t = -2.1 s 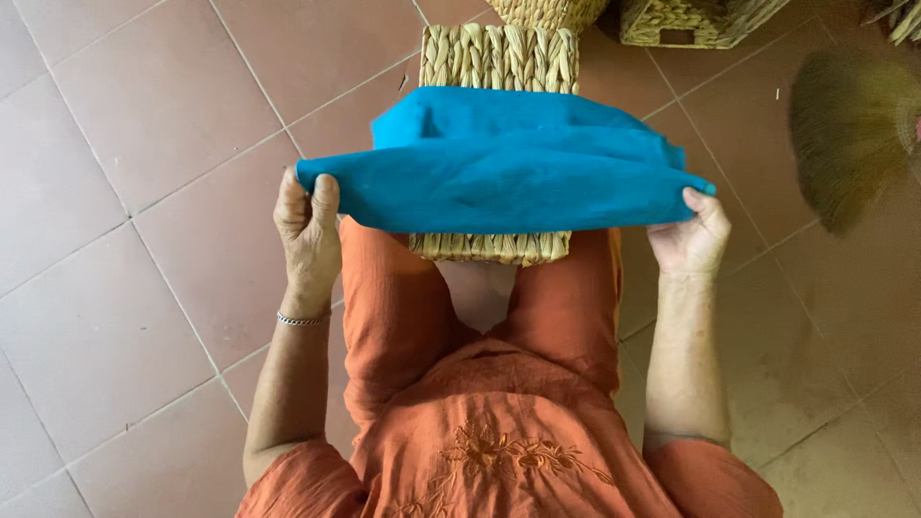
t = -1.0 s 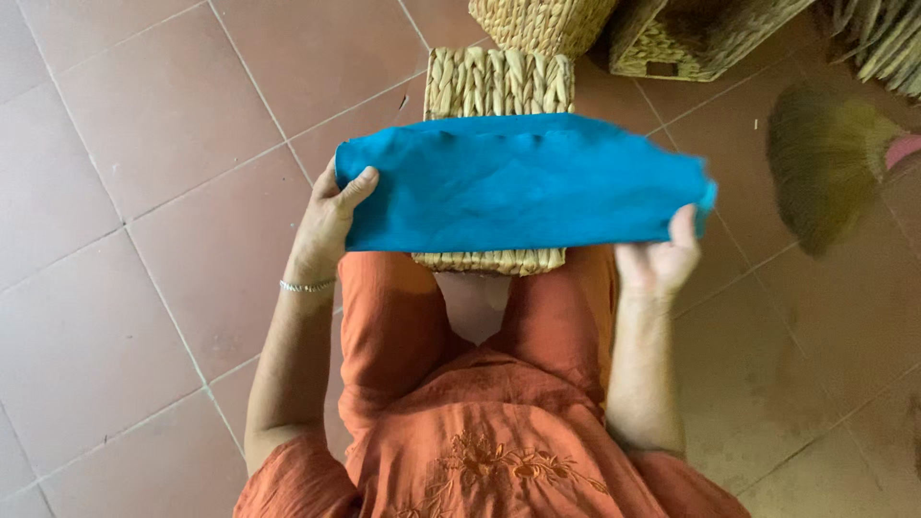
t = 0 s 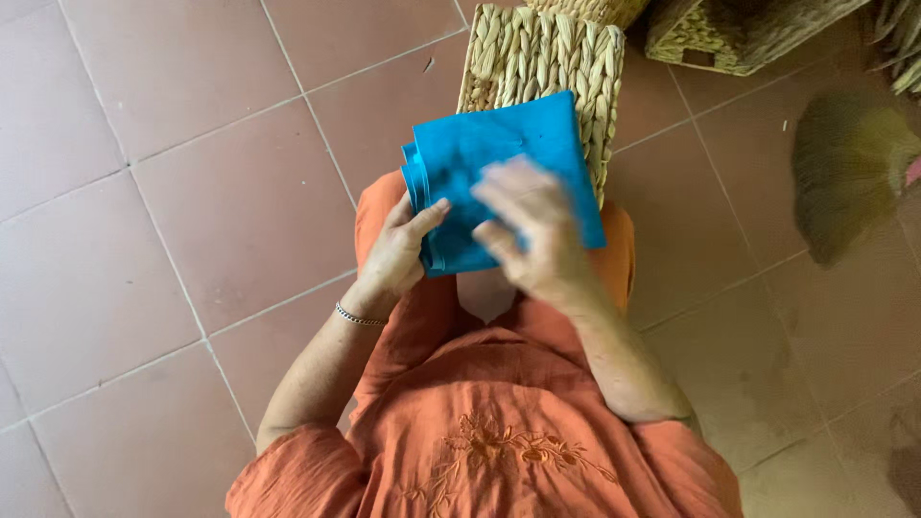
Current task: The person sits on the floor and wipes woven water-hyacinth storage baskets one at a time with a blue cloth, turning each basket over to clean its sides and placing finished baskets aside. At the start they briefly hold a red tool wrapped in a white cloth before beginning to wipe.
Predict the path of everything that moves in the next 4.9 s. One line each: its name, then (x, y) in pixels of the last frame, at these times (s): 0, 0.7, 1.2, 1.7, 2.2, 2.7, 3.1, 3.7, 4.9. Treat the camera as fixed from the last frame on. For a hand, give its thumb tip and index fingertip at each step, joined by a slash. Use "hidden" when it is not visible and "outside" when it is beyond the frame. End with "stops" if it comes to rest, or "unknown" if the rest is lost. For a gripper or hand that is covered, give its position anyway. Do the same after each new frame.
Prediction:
blue cloth: (497, 165) (453, 196) (503, 208) (530, 179) (560, 14) (558, 166) (581, 62) (605, 76) (516, 232)
rectangular woven basket: (540, 89) (540, 89) (540, 89) (536, 107) (540, 135) (541, 132) (533, 143) (530, 175) (469, 124)
left hand: (441, 205)/(449, 178) (442, 215)/(461, 195) (491, 239)/(511, 222) (453, 183)/(450, 162) (451, 188)/(456, 169) (458, 192)/(463, 172) (443, 195)/(447, 175) (434, 240)/(436, 216) (407, 210)/(411, 220)
right hand: (474, 235)/(491, 186) (459, 294)/(468, 252) (521, 235)/(529, 177) (520, 246)/(518, 201) (547, 76)/(560, 26) (576, 212)/(565, 181) (567, 119)/(568, 84) (606, 124)/(617, 92) (528, 238)/(526, 216)

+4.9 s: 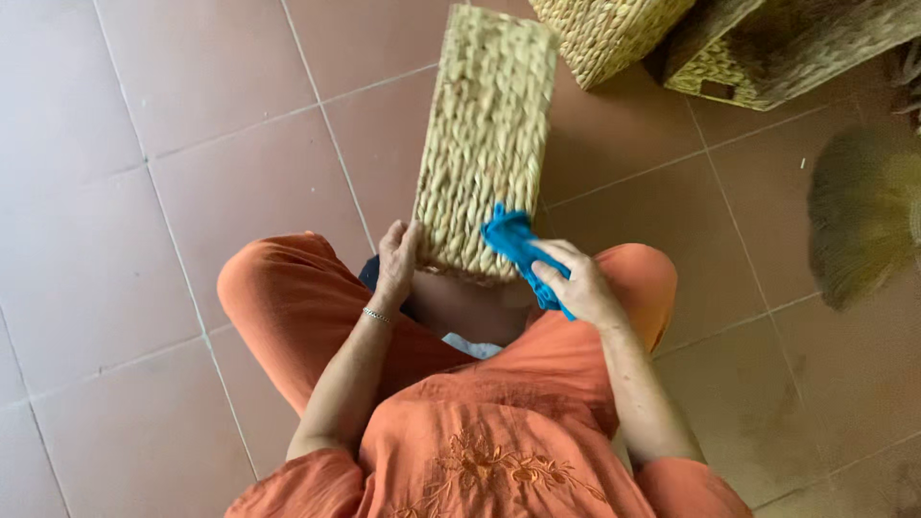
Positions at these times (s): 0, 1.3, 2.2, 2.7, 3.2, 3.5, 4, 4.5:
blue cloth: (524, 253) (462, 201) (468, 239) (474, 205) (456, 230) (442, 250) (474, 70) (488, 168)
rectangular woven basket: (484, 144) (493, 145) (485, 134) (485, 139) (477, 170) (489, 142) (483, 161) (483, 163)
left hand: (417, 222)/(421, 232) (427, 201)/(438, 211) (417, 185)/(427, 192) (418, 192)/(425, 197) (413, 224)/(429, 229) (419, 232)/(431, 238) (416, 223)/(425, 232) (405, 214)/(416, 222)
right hand: (536, 261)/(535, 238) (484, 209)/(467, 194) (485, 284)/(466, 255) (499, 232)/(478, 211) unknown

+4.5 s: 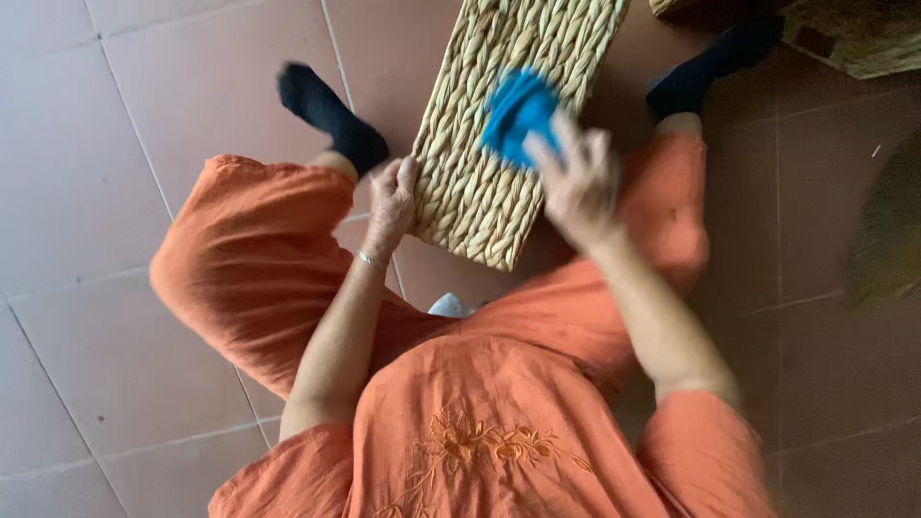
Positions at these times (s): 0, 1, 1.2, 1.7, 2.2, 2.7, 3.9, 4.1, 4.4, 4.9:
blue cloth: (521, 118) outside outside (481, 178) (568, 85) (519, 162) (404, 123) (514, 30) (576, 29) (614, 126)
rectangular woven basket: (515, 108) (512, 117) (507, 119) (519, 114) (514, 107) (474, 85) (419, 90) (415, 95) (411, 92) (462, 112)
left hand: (412, 156)/(424, 166) (419, 179)/(427, 188) (418, 175)/(426, 181) (414, 179)/(424, 189) (406, 184)/(420, 211) (343, 141)/(372, 140) (356, 185)/(290, 163) (362, 189)/(294, 166) (352, 178)/(297, 154) (341, 126)/(315, 99)
right hand: (537, 152)/(526, 131) (580, 9)/outside (556, 12)/outside (507, 199)/(498, 193) (560, 126)/(572, 96) (512, 205)/(524, 173) (432, 147)/(416, 142) (518, 56)/(511, 33) (559, 28)/outside (608, 139)/(629, 111)

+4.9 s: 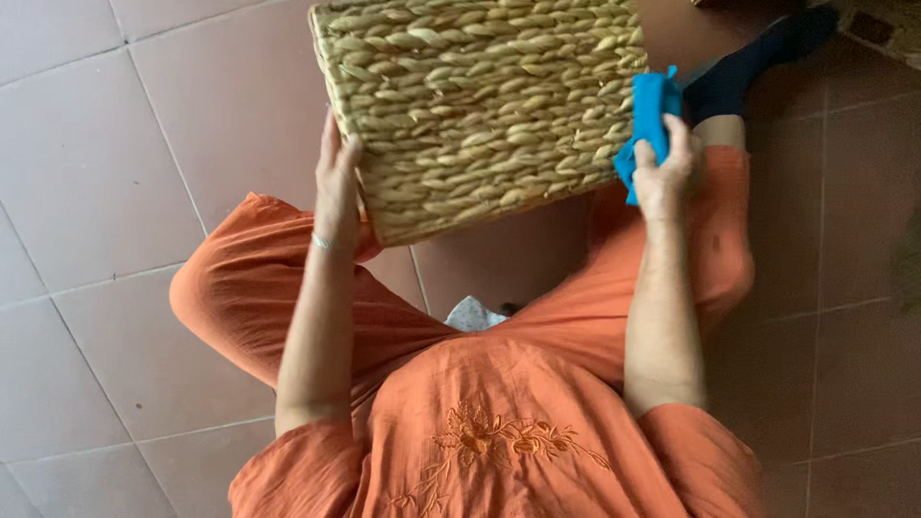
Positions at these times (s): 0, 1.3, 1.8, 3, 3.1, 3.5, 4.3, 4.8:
blue cloth: (651, 127) (460, 43) (664, 25) (441, 197) (539, 156) (461, 189) (670, 141) (778, 123)
rectangular woven basket: (486, 115) (500, 107) (488, 110) (485, 116) (486, 113) (477, 119) (489, 132) (563, 156)
left hand: (361, 135)/(334, 105) (401, 184)/(358, 154) (390, 185)/(356, 154) (361, 174)/(346, 144) (365, 172)/(347, 145) (354, 173)/(342, 144) (339, 185)/(342, 161) (384, 180)/(382, 146)
right hand: (643, 140)/(668, 111) (460, 83)/(458, 58) (644, 50)/(655, 8) (471, 232)/(462, 218) (561, 201)/(555, 175) (460, 229)/(464, 213) (663, 143)/(671, 124) (777, 110)/(822, 76)

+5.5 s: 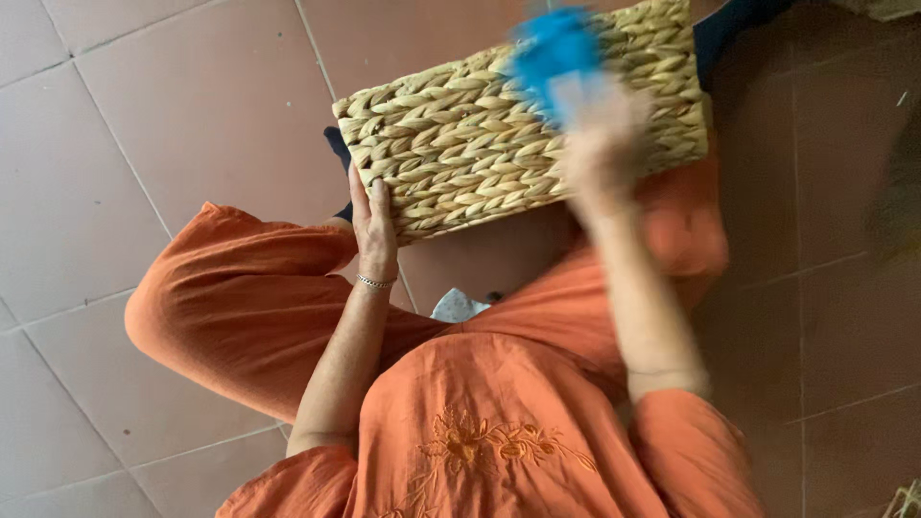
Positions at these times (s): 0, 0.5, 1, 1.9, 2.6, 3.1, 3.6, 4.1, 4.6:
blue cloth: (555, 60) (374, 162) (650, 45) (599, 76) (670, 38) (418, 184) (497, 139) (611, 59) (671, 82)
rectangular woven basket: (521, 122) (514, 119) (502, 118) (509, 114) (510, 122) (504, 122) (500, 118) (491, 122) (485, 122)
left hand: (378, 186)/(357, 160) (366, 189)/(374, 168) (356, 164)/(362, 139) (357, 162)/(367, 135) (361, 166)/(372, 139) (349, 177)/(360, 154) (345, 177)/(361, 160) (349, 174)/(363, 162) (342, 173)/(352, 155)
right hand: (573, 102)/(567, 88) (394, 207)/(376, 179) (628, 92)/(651, 51) (580, 110)/(590, 88) (644, 84)/(667, 39) (451, 220)/(437, 198) (494, 181)/(495, 171) (606, 105)/(607, 69) (664, 84)/(668, 57)

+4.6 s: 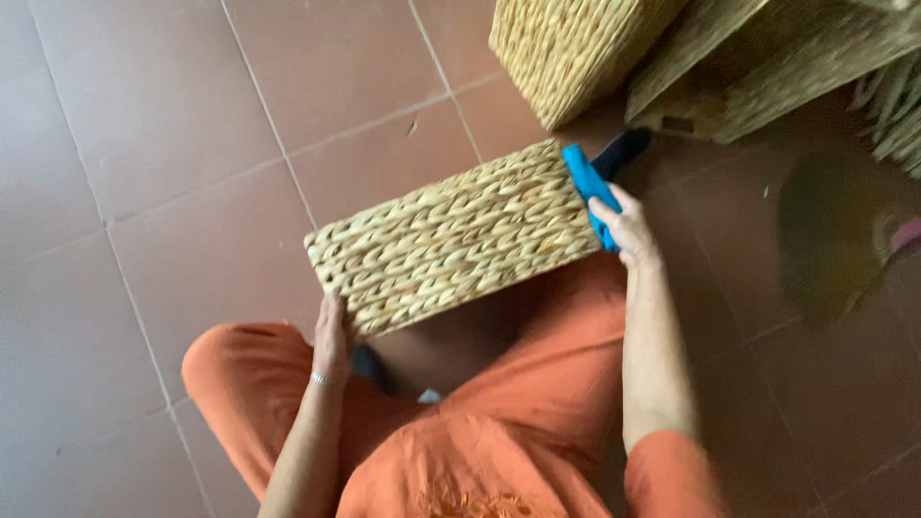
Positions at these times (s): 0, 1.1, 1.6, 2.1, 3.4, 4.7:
blue cloth: (591, 193) (462, 155) (414, 291) (475, 155) (538, 91) (495, 155)
rectangular woven basket: (453, 237) (469, 240) (490, 235) (478, 249) (486, 234) (476, 256)
left hand: (333, 291)/(343, 278) (354, 241)/(375, 226) (380, 259)/(396, 234) (384, 249)/(398, 228) (390, 243)/(404, 223) (374, 268)/(391, 246)
right hand: (586, 194)/(585, 176) (496, 189)/(479, 159) (443, 323)/(416, 296) (480, 198)/(471, 164) (531, 133)/(536, 94) (515, 189)/(505, 161)

